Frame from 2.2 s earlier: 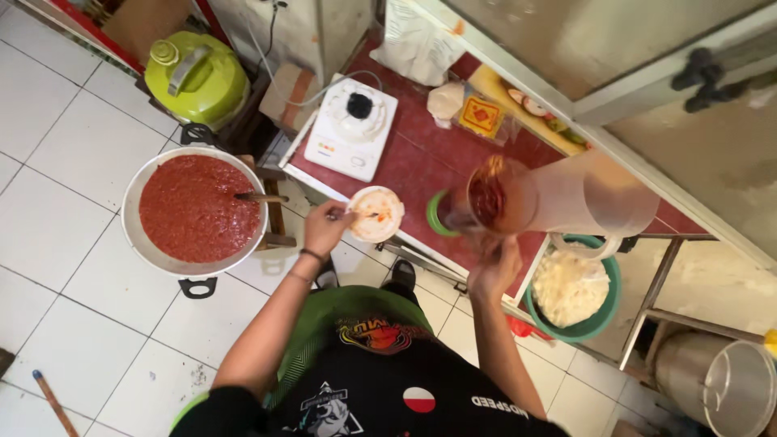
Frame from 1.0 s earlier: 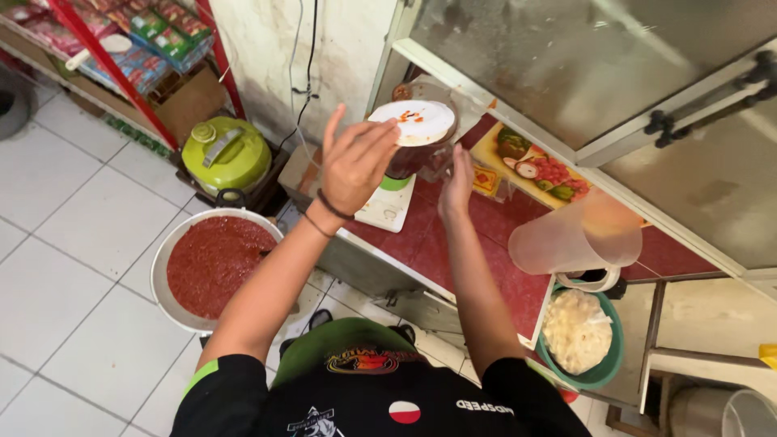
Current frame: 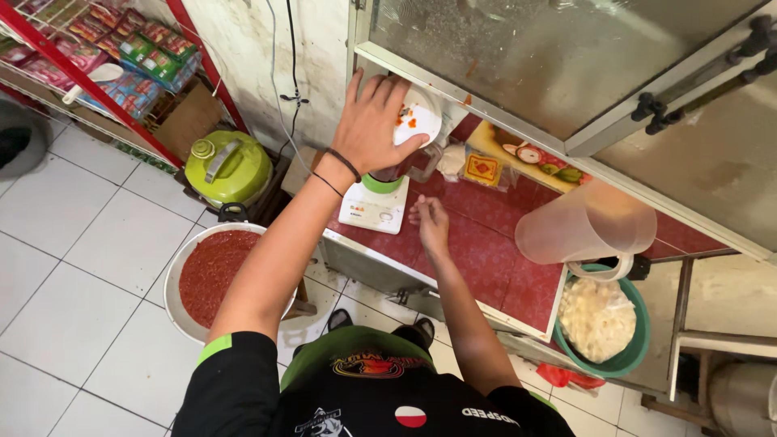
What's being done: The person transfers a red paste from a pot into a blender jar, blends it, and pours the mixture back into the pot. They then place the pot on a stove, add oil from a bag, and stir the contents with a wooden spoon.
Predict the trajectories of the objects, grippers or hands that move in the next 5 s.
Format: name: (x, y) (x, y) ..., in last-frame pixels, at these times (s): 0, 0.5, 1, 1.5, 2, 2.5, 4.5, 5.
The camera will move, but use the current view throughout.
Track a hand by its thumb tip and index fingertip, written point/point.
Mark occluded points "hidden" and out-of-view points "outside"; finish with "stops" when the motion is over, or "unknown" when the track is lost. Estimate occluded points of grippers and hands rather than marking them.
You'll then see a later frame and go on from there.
right hand: (421, 197)/(416, 205) (383, 239)/(390, 214) stops

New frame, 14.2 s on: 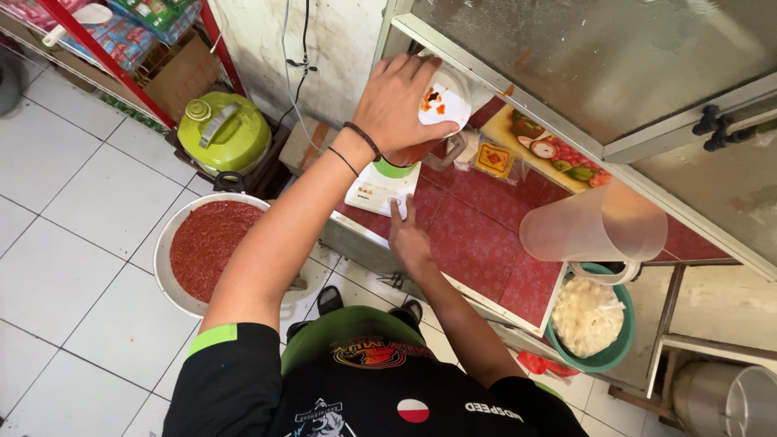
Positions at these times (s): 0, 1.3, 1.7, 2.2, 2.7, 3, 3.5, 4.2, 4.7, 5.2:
clear blender jar with green base: (410, 151) (410, 151) (419, 135) (415, 239) (346, 296) (321, 291) (282, 273) (272, 247) (252, 222) (239, 228)
white blender lid: (439, 102) (431, 100) (431, 100) (416, 221) (339, 282) (298, 278) (198, 296) (184, 348) (187, 344) (190, 342)
left hand: (453, 127)/(435, 58) (352, 373)/(332, 374) (374, 343)/(358, 340) (443, 313)/(437, 242) (334, 343)/(333, 265) (286, 330)/(270, 257) (204, 333)/(131, 301) (180, 376)/(123, 358) (187, 371)/(128, 351) (191, 369)/(132, 349)
right hand: (396, 227)/(395, 200) (467, 139)/(452, 144) (456, 109)/(450, 137) (445, 201)/(443, 217) (364, 265)/(366, 277) (335, 261)/(337, 273) (257, 272)/(271, 260) (251, 284)/(259, 273) (249, 270)/(251, 265) (241, 274)/(248, 272)

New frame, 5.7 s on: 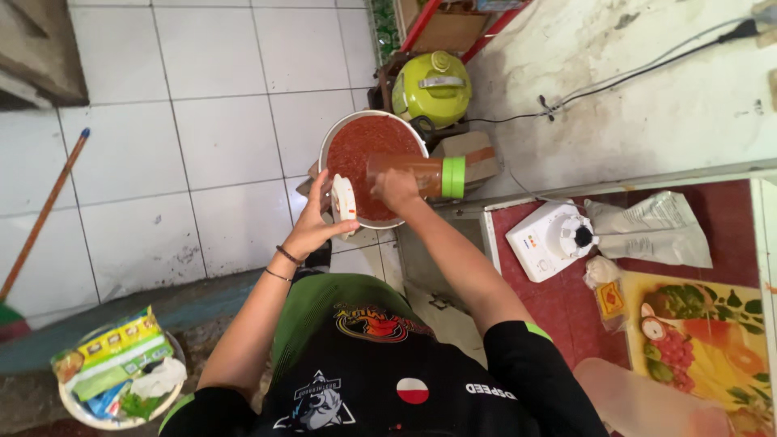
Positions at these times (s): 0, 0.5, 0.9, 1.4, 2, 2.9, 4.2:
clear blender jar with green base: (416, 177) (395, 192) (465, 269) (580, 328) (591, 324) hidden hidden
white blender lid: (344, 204) (373, 194) (472, 253) (638, 341) (638, 341) hidden hidden
metal pot of red paste with black handles: (374, 164) (374, 164) (374, 164) (374, 164) (374, 164) (377, 170) (94, 34)
left hand: (356, 226)/(325, 171) (392, 229)/(372, 156) (471, 291)/(512, 223) (491, 269)/(493, 227) (328, 215)/(311, 216) (326, 208)/(324, 212) outside
right hand: (373, 194)/(384, 192) (396, 204)/(403, 208) (468, 281)/(471, 286) (581, 356)/(579, 358) (546, 321)/(555, 329) (418, 109)/(417, 115) outside

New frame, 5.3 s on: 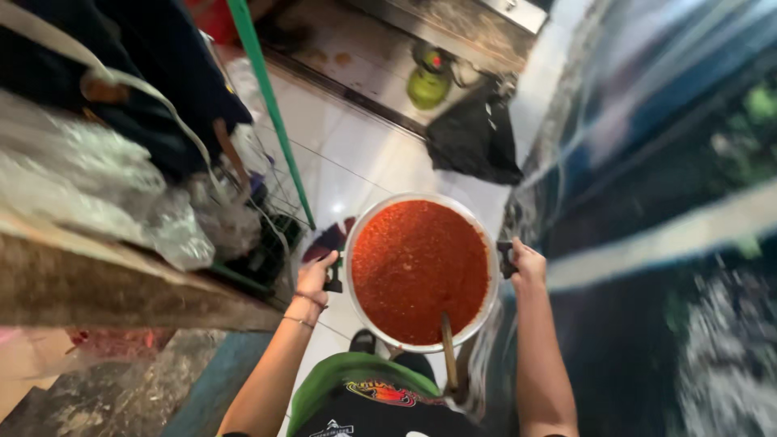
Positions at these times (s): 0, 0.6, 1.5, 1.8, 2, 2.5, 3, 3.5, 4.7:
metal pot of red paste with black handles: (420, 272) (423, 99) outside outside outside outside outside outside outside
left hand: (336, 253)/(333, 258) (349, 95)/(349, 101) outside outside outside outside outside outside outside
right hand: (516, 230)/(514, 236) (491, 55)/(490, 62) outside outside outside outside outside outside outside

